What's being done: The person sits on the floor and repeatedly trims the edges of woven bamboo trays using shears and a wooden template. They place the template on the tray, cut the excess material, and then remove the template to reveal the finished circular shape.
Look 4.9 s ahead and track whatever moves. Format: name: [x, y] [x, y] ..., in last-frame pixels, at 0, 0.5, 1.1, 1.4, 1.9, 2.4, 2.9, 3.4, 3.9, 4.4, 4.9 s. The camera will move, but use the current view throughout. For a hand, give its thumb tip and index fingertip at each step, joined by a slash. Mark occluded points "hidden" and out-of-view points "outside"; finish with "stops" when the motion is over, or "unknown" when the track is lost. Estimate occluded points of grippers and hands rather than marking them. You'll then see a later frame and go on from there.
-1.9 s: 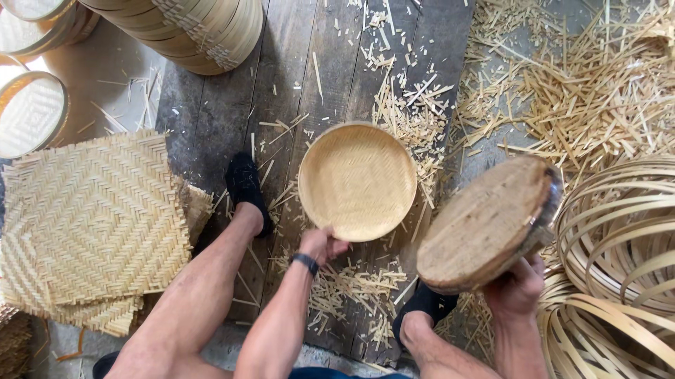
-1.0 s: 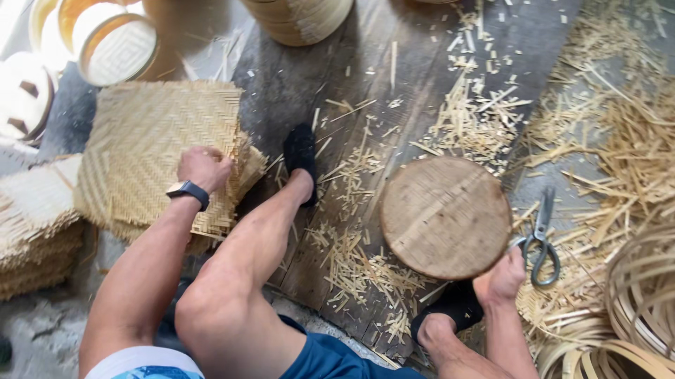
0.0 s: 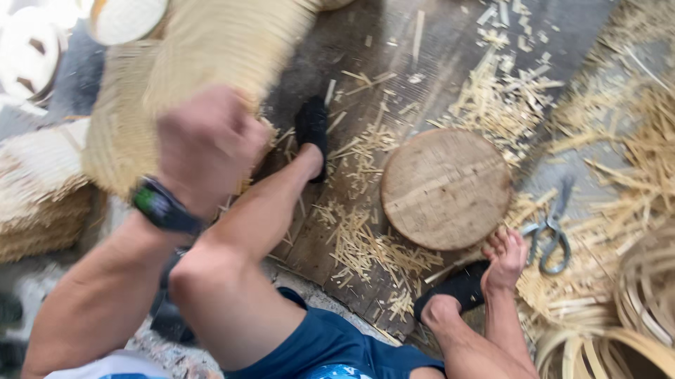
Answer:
woven bamboo mat: [227, 53] [452, 207] [451, 204] [463, 205] [467, 210] [449, 200] [449, 199] [464, 208] stops
bamboo hoop: hidden hidden hidden hidden hidden hidden outside outside [627, 265] [537, 226] [459, 204]
left hand: [237, 126]/[229, 134] [412, 228]/[428, 208] [388, 188]/[378, 190] [399, 194]/[397, 194] [404, 196]/[398, 197] [396, 182]/[386, 171] [396, 178]/[378, 152] [412, 159]/[384, 137] [508, 142]/[526, 153] [443, 132]/[441, 155] [404, 169]/[404, 158]
right hand: [513, 237]/[507, 227] [496, 243]/[503, 238] [486, 242]/[525, 230] [434, 241]/[450, 212] [434, 250]/[453, 220] [630, 324]/outside outside outside [623, 363]/[657, 360] outside [525, 236]/[537, 223]

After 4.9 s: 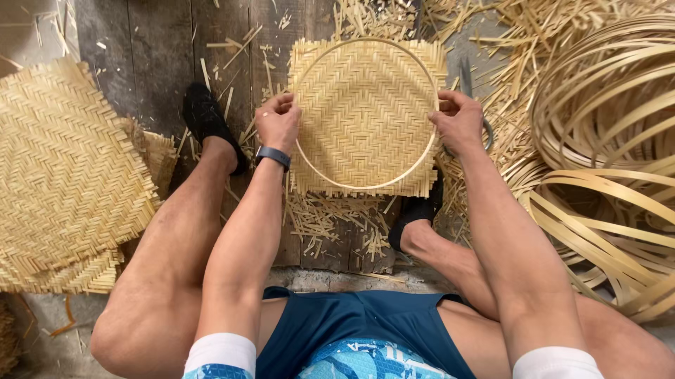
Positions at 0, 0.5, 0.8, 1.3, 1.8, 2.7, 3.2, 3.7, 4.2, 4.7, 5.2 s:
woven bamboo mat: [366, 118] [366, 118] [366, 118] [366, 118] [366, 118] [392, 101] [377, 104] [368, 113] [376, 103] [377, 107] [389, 100]
bamboo hoop: [365, 114] [363, 115] [368, 116] [369, 119] [362, 111] [389, 107] [374, 110] [367, 116] [375, 107] [376, 108] [388, 103]
left hand: [298, 105]/[293, 95] [297, 114]/[289, 107] [302, 118]/[295, 115] [310, 116]/[299, 110] [306, 104]/[302, 100] [392, 26]/[390, 21] [381, 22]/[375, 25] [372, 30]/[371, 37] [372, 25]/[373, 32] [323, 53]/[324, 74] [334, 43]/[327, 71]
right hand: [432, 112]/[437, 95] [430, 114]/[435, 104] [432, 111]/[439, 105] [435, 113]/[441, 107] [431, 104]/[436, 100] [356, 154]/[359, 130] [396, 27]/[403, 13] [421, 40]/[422, 51] [423, 22]/[422, 28] [341, 29]/[359, 35] [420, 28]/[426, 19]

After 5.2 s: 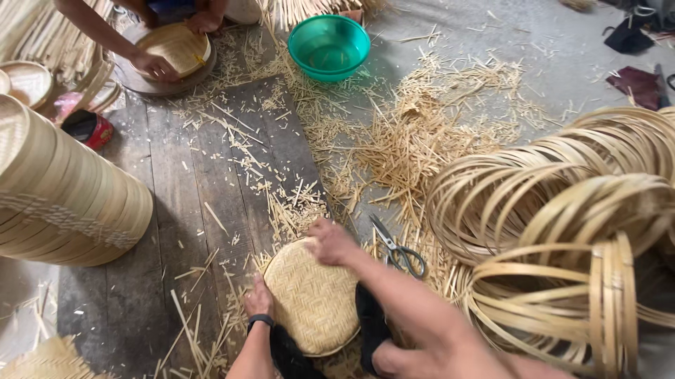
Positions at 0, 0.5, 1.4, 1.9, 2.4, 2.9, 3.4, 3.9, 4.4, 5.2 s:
round wooden template: hidden hidden [293, 289] [313, 313] [319, 309] [316, 312] [313, 308] stops
woven bamboo mat: [313, 295] [296, 289] [297, 294] [313, 315] [319, 309] [316, 312] [314, 308] stops
bamboo hoop: [313, 297] [296, 289] [297, 294] [313, 315] [319, 309] [316, 312] [314, 308] stops
metal shears: [394, 247] [394, 247] [394, 247] [394, 247] [394, 247] [391, 259] [390, 285] [375, 276] [364, 269] [373, 269]
left hand: [257, 272]/[261, 291] [239, 305]/[230, 307] [203, 302]/[225, 291] [297, 316]/[261, 316] [308, 319]/[268, 301] [351, 294]/[304, 276] [341, 318]/[331, 272] [335, 333]/[342, 286] [330, 339]/[346, 299] [345, 332]/[321, 295]
right hand: [304, 247]/[308, 238] [373, 274]/[381, 270] [365, 237]/[356, 253] [320, 298]/[319, 265] [323, 298]/[319, 263] [401, 290]/[411, 274] [395, 302]/[404, 294] [380, 282]/[391, 272] [376, 281]/[376, 261] [384, 280]/[391, 267]

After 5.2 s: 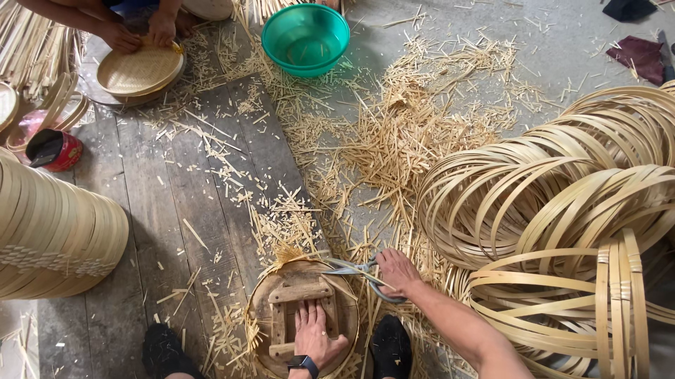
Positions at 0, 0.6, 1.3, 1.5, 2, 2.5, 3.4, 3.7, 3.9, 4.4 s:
metal shears: [365, 271] [345, 271] [358, 273] [347, 274] [350, 274] [341, 268] [337, 266] [349, 267] [334, 267] [342, 267]
left hand: [340, 338]/[314, 302] [334, 358]/[315, 314] [326, 352]/[310, 312] [336, 307]/[289, 297] [336, 324]/[302, 287] [333, 333]/[308, 286] [318, 348]/[322, 297] [321, 326]/[292, 297] [333, 309]/[296, 300] [333, 326]/[302, 302]
right hand: [377, 280]/[383, 266] [369, 276]/[363, 267] [377, 275]/[377, 270] [362, 287]/[363, 270] [367, 286]/[371, 272] [364, 278]/[363, 268] [363, 280]/[361, 263] [371, 271]/[369, 266] [361, 281]/[357, 266] [365, 280]/[360, 263]

